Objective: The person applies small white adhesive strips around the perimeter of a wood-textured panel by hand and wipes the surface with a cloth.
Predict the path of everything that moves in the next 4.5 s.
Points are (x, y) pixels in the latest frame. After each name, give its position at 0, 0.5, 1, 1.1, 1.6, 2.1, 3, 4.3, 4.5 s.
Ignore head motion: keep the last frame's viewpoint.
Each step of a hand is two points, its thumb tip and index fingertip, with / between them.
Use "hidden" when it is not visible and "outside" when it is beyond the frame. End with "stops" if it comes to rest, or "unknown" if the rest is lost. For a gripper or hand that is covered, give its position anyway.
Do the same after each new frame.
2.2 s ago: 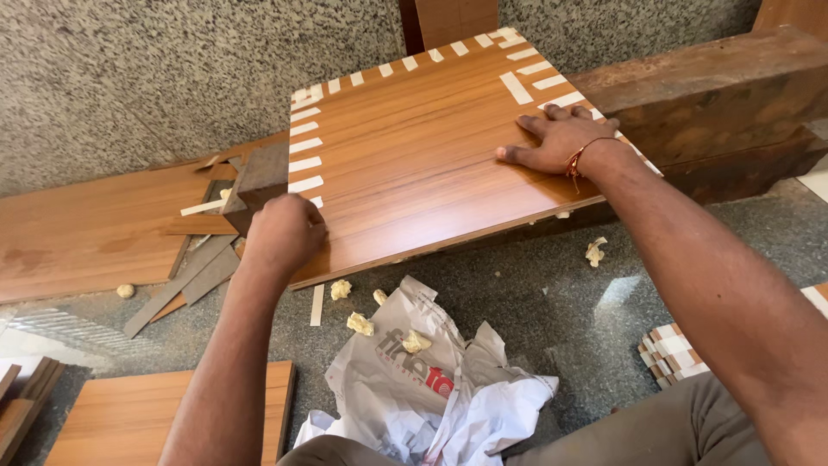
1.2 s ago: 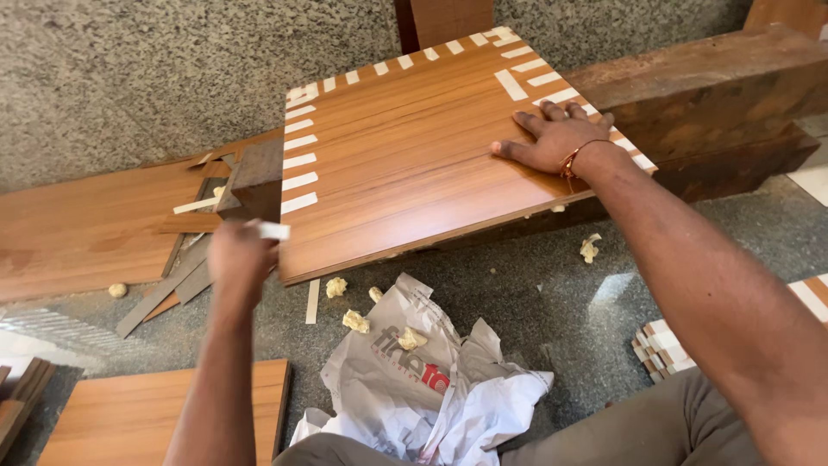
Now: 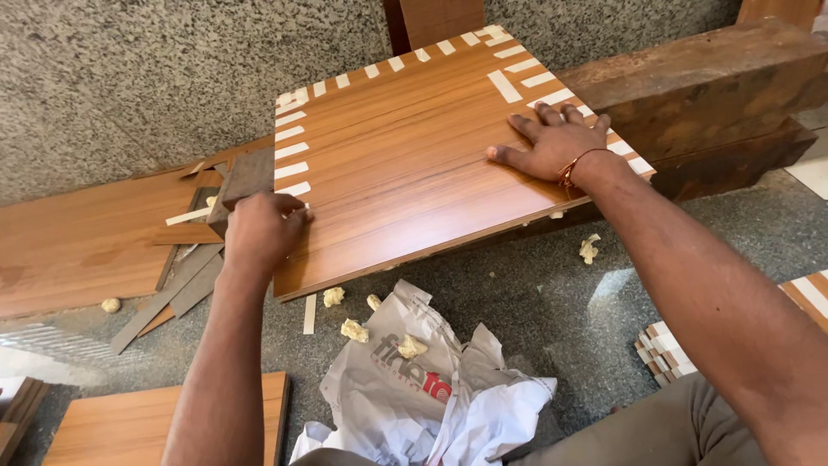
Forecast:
white tape strip: (304, 207) (304, 207) (300, 221) (299, 224) (296, 236) (299, 238) (283, 217) (466, 321) hidden
left hand: (305, 212)/(299, 205) (293, 210)/(293, 210) (298, 210)/(296, 206) (295, 209)/(294, 204) (307, 209)/(301, 201) (304, 208)/(301, 205) (288, 205)/(271, 212) (451, 309)/(472, 307) (313, 232)/(334, 216)

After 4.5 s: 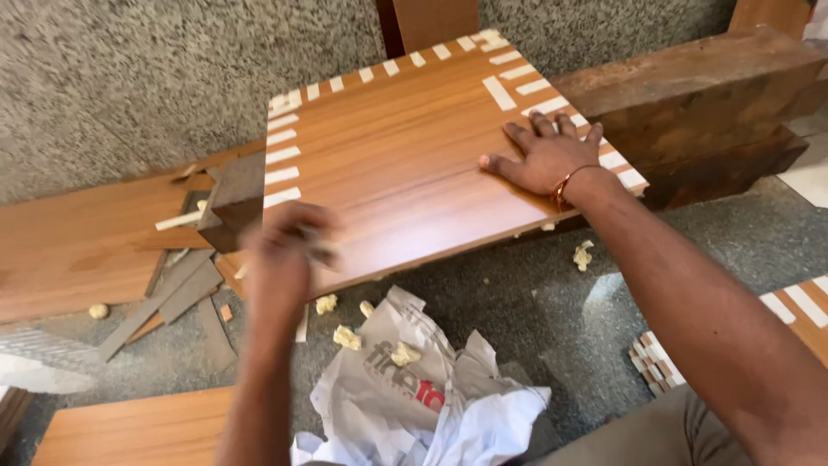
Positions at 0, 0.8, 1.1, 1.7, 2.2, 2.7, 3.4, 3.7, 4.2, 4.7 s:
wood-textured panel with taped edges: (414, 164) (414, 164) (414, 164) (414, 164) (414, 164) (406, 187) (401, 157) (394, 181) (356, 184) (334, 197)
white tape strip: (281, 197) (281, 197) (296, 195) hidden hidden (457, 312) (468, 311) (421, 367) (399, 370) (389, 371)
left hand: (303, 247)/(325, 230) (293, 197)/(285, 193) (288, 195)/(283, 191) (279, 194)/(263, 206) (373, 282)/(376, 281) (420, 279)/(464, 293) (448, 240)/(452, 248) (411, 292)/(420, 299) (374, 293)/(421, 290) (354, 301)/(408, 297)
right hand: (483, 165)/(510, 127) (485, 169)/(512, 131) (482, 169)/(510, 130) (482, 169)/(511, 132) (484, 169)/(511, 130) (553, 158)/(559, 137) (508, 225)/(540, 186) (526, 213)/(513, 222) (457, 269)/(451, 263) (411, 306)/(408, 301)

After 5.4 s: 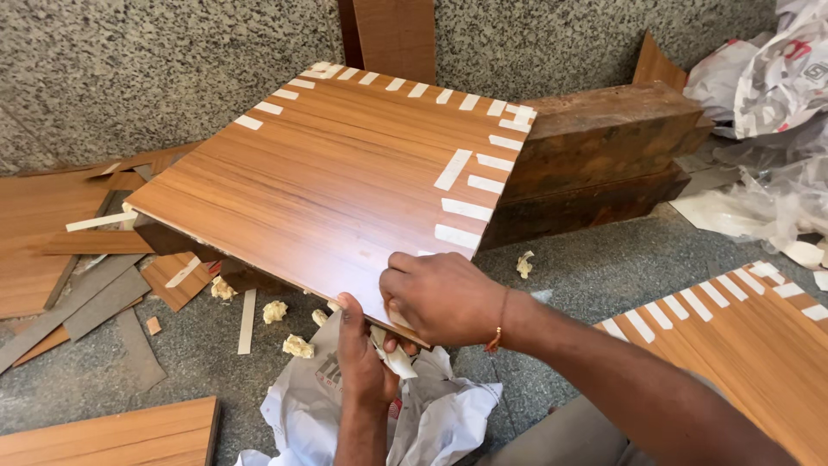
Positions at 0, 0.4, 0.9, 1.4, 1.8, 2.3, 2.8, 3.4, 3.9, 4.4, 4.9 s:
wood-textured panel with taped edges: (352, 188) (353, 184) (355, 187) (351, 194) (357, 187) (357, 185) (356, 185) (363, 185) (372, 177) (385, 161) (386, 161)
white tape strip: hidden (421, 326) (428, 325) (486, 349) (407, 303) (395, 304) (422, 324) (528, 192) (465, 254) hidden hidden
left hand: (339, 299)/(389, 299) (340, 300)/(389, 297) (340, 298)/(383, 295) (340, 296)/(386, 292) (341, 295)/(381, 290) (341, 292)/(381, 293) (342, 291)/(377, 293) (349, 289)/(309, 269) (250, 221)/(265, 223) (254, 223)/(251, 216) (256, 244)/(255, 241)
right hand: (396, 305)/(402, 301) (401, 308)/(395, 302) (417, 304)/(423, 304) (490, 337)/(489, 337) (414, 299)/(404, 302) (399, 304)/(399, 298) (417, 308)/(418, 308) (534, 178)/(531, 184) (467, 237)/(458, 245) (431, 170)/(418, 170) (415, 165)/(413, 164)

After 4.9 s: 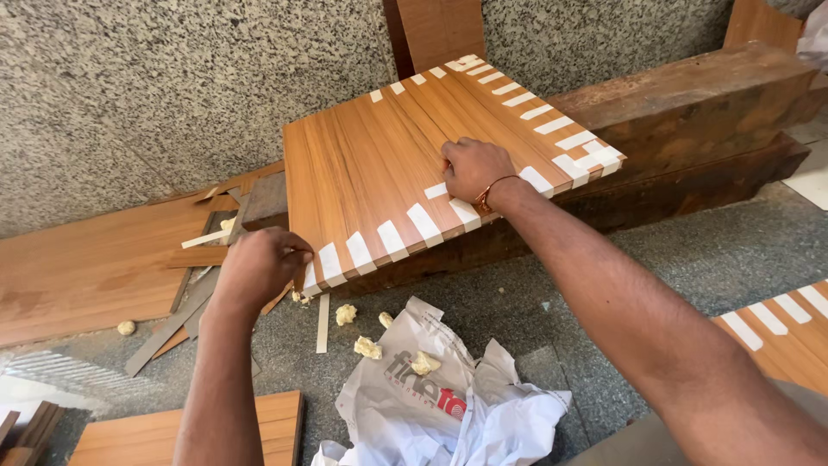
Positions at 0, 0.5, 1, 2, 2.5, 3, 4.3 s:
white tape strip: (309, 276) (309, 276) (309, 276) (315, 282) (314, 289) (318, 306) hidden
left hand: (305, 257)/(306, 254) (278, 299)/(284, 302) (290, 274)/(296, 263) (304, 267)/(307, 269) (310, 278)/(308, 266) (306, 326)/(308, 328) (331, 255)/(328, 243)

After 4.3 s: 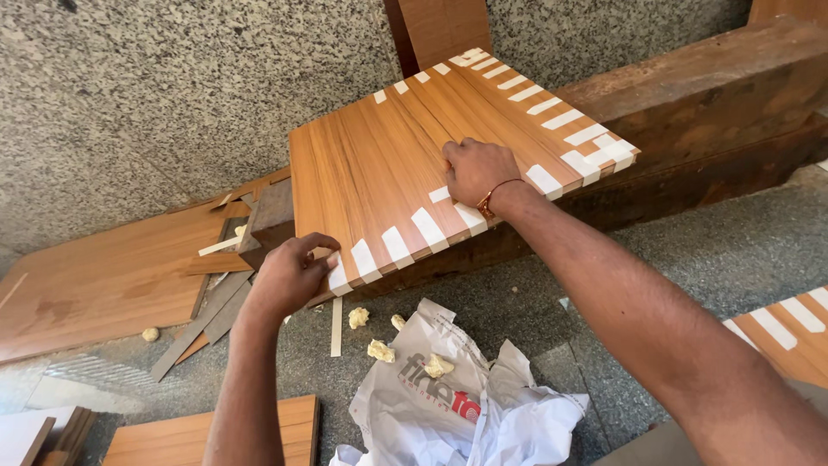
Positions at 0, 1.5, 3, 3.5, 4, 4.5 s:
white tape strip: (338, 274) (338, 274) (344, 302) (286, 343) (345, 240) (339, 243)
left hand: (338, 260)/(335, 247) (329, 255)/(337, 253) (343, 321)/(346, 316) (252, 323)/(251, 342) (362, 248)/(358, 240) (357, 250)/(356, 245)

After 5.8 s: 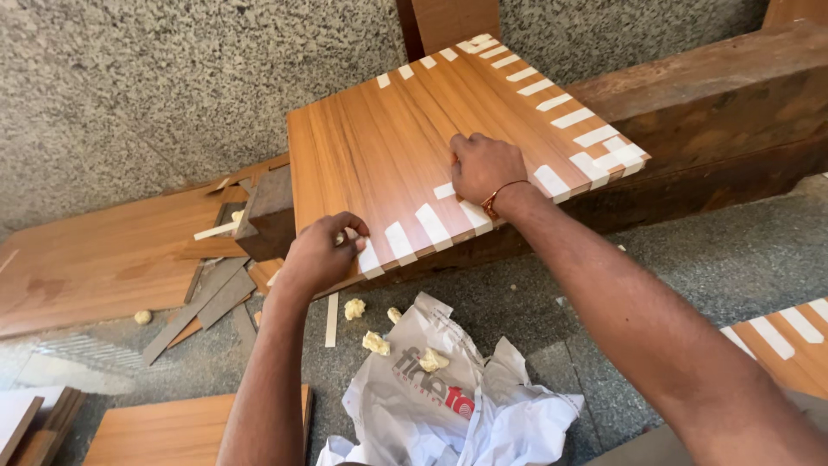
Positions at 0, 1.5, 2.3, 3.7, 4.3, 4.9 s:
left hand: (365, 243)/(363, 235) (353, 238)/(347, 212) (396, 331)/(394, 321) (397, 231)/(395, 219) (397, 232)/(394, 224) (396, 224)/(391, 221)

